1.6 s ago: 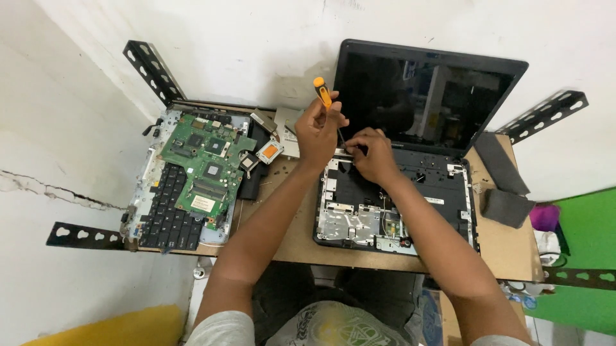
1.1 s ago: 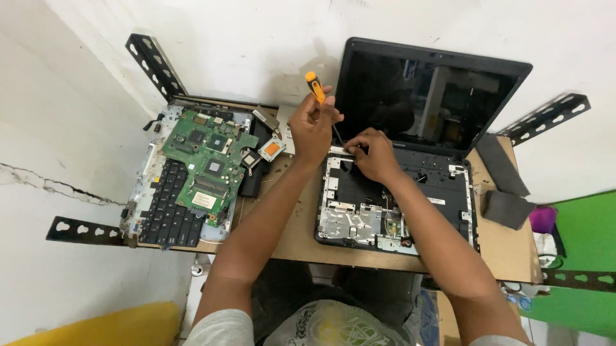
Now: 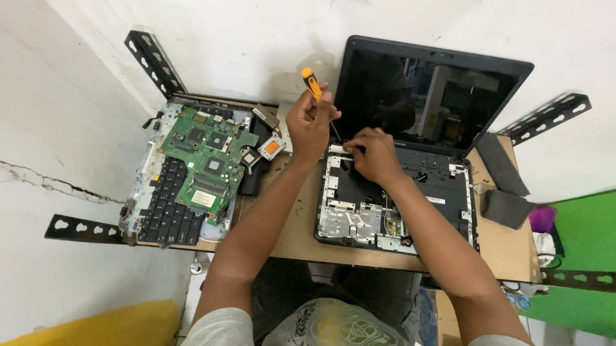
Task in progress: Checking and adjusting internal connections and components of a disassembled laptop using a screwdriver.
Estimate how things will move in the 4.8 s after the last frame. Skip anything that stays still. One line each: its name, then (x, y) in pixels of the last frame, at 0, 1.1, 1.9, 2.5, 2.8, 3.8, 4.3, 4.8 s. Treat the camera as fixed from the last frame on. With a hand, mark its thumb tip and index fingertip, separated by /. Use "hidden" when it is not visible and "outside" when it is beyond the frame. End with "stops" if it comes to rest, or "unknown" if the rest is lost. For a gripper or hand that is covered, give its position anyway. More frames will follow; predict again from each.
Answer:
orange and black screwdriver: (320, 100) (326, 103) (340, 109) (347, 111) (353, 112) (362, 113) (363, 110) (371, 107)
left hand: (326, 95)/(327, 84) (333, 99)/(334, 88) (347, 106)/(349, 96) (353, 108)/(357, 97) (359, 111)/(365, 96) (369, 115)/(378, 95) (369, 112)/(379, 109) (370, 108)/(370, 110)
right hand: (351, 147)/(346, 149) (351, 148)/(347, 147) (352, 148)/(347, 147) (353, 148)/(347, 148) (353, 149)/(349, 149) (350, 146)/(349, 146) (387, 106)/(389, 79) (368, 98)/(371, 79)

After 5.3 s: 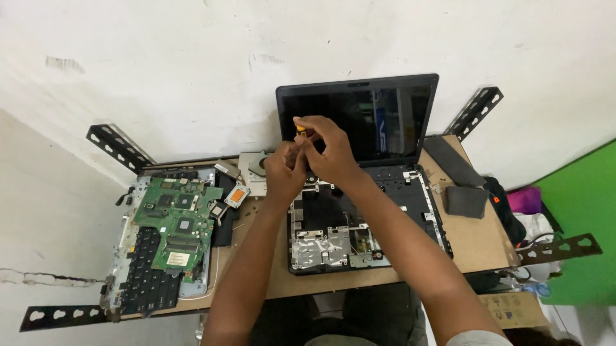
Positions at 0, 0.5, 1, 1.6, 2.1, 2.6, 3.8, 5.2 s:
right hand: (296, 137)/(293, 119) (295, 141)/(295, 123) (303, 140)/(299, 126) (296, 143)/(300, 128) (299, 142)/(298, 131) (294, 143)/(301, 136) (292, 138)/(302, 134) (292, 140)/(306, 124)

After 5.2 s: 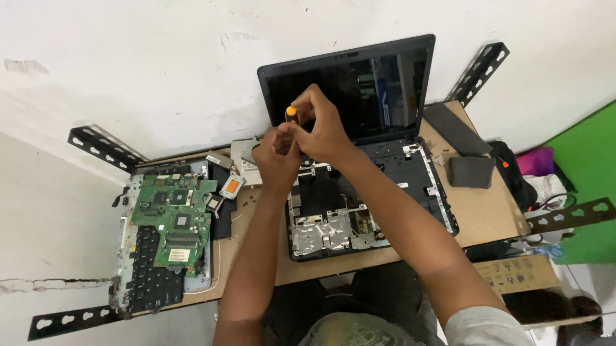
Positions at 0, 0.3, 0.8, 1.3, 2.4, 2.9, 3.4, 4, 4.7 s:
orange and black screwdriver: (294, 127) (292, 127) (292, 129) (294, 134) (287, 133) (284, 134) (283, 136) (308, 131) (378, 202)
left hand: (297, 127)/(296, 136) (299, 132)/(302, 134) (298, 129)/(298, 137) (301, 131)/(298, 139) (290, 134)/(298, 148) (286, 135)/(297, 143) (285, 135)/(296, 149) (298, 143)/(293, 130) (312, 151)/(308, 165)
right hand: (279, 123)/(293, 105) (287, 120)/(280, 106) (280, 123)/(277, 101) (281, 130)/(280, 115) (278, 129)/(279, 110) (276, 129)/(270, 114) (276, 129)/(271, 116) (301, 118)/(301, 99) (379, 220)/(361, 207)

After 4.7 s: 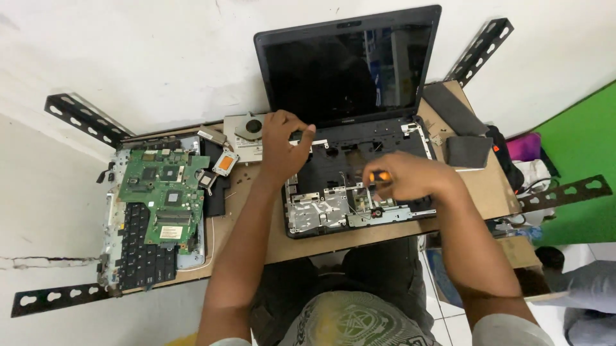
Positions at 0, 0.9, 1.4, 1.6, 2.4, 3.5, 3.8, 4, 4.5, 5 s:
orange and black screwdriver: (376, 178) (412, 160) (437, 125) (429, 123) (422, 123) (427, 126) (413, 134) (413, 131) (430, 115) (429, 113)
thin gray laptop cable: (346, 180) (372, 141) (373, 126) (369, 122) (367, 120) (371, 122) (371, 124) (370, 125) (378, 123) (378, 128)
left hand: (310, 124)/(306, 139) (336, 143)/(337, 144) (328, 142)/(331, 141) (325, 145)/(328, 143) (323, 146)/(325, 144) (297, 127)/(299, 147) (301, 130)/(302, 150) (302, 130)/(302, 152) (308, 133)/(306, 153) (315, 138)/(312, 150)
right hand: (377, 195)/(359, 183) (401, 169)/(397, 171) (418, 132)/(413, 122) (410, 134)/(404, 121) (404, 133)/(398, 122) (410, 137)/(408, 126) (400, 140)/(400, 130) (401, 138)/(400, 130) (411, 125)/(412, 119) (413, 121)/(411, 116)

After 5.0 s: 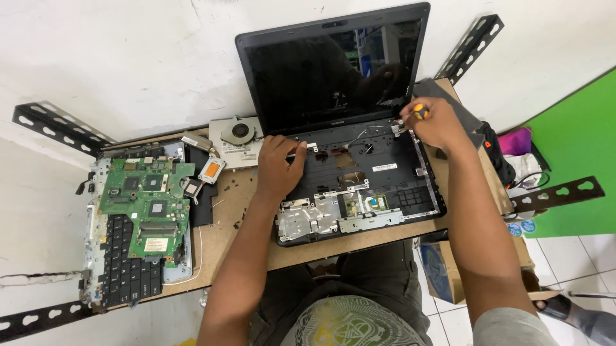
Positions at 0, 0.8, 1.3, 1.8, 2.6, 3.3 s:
orange and black screwdriver: (420, 112) (416, 114) (413, 114) (438, 117) (455, 130) (467, 136)
left hand: (304, 141)/(301, 154) (303, 142)/(301, 156) (305, 144)/(301, 157) (305, 147)/(302, 159) (329, 156)/(326, 164) (309, 152)/(308, 156)
right hand: (404, 121)/(402, 116) (404, 122)/(402, 121) (402, 120)/(400, 118) (413, 120)/(419, 104) (453, 107)/(460, 98) (465, 112)/(472, 103)

